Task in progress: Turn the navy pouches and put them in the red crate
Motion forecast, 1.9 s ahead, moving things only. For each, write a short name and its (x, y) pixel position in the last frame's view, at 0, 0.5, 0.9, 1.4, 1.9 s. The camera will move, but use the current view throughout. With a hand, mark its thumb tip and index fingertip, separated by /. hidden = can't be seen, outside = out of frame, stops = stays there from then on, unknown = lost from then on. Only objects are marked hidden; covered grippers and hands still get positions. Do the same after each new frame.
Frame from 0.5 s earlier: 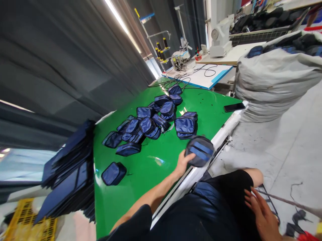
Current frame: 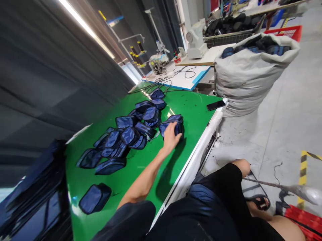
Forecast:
navy pouch: (171, 127) (195, 131) (248, 181) (284, 233) outside
left hand: (182, 134)/(178, 124) (190, 129)/(191, 126) (248, 163)/(245, 158) (268, 222)/(259, 223) (303, 190)/(303, 180)

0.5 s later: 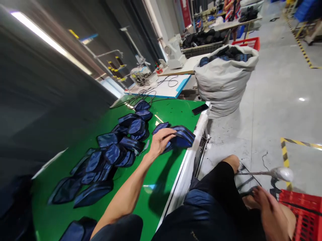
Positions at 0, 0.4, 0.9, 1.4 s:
navy pouch: (180, 137) (233, 175) (272, 216) (298, 192)
left hand: (174, 136)/(176, 134) (231, 159)/(229, 154) (257, 210)/(250, 213) (275, 172)/(274, 163)
right hand: (259, 187)/(255, 184) (248, 176)/(242, 181) (302, 221)/(289, 223) (316, 214)/(316, 212)

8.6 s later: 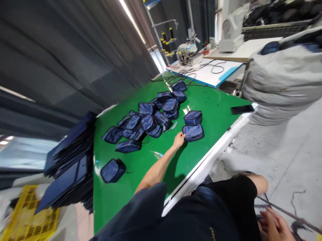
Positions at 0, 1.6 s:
navy pouch: (193, 133) outside
left hand: (188, 133)/(183, 137) outside
right hand: (264, 205)/(262, 205) outside

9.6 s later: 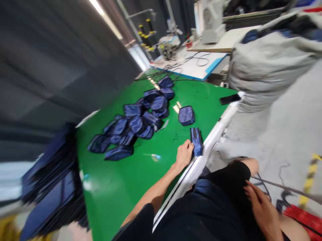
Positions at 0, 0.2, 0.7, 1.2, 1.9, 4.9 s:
navy pouch: (196, 141) (249, 159) (289, 203) (290, 204) outside (313, 194)
left hand: (191, 144)/(190, 150) (239, 155)/(231, 160) (259, 210)/(263, 218) (300, 215)/(287, 213) outside outside/(309, 181)

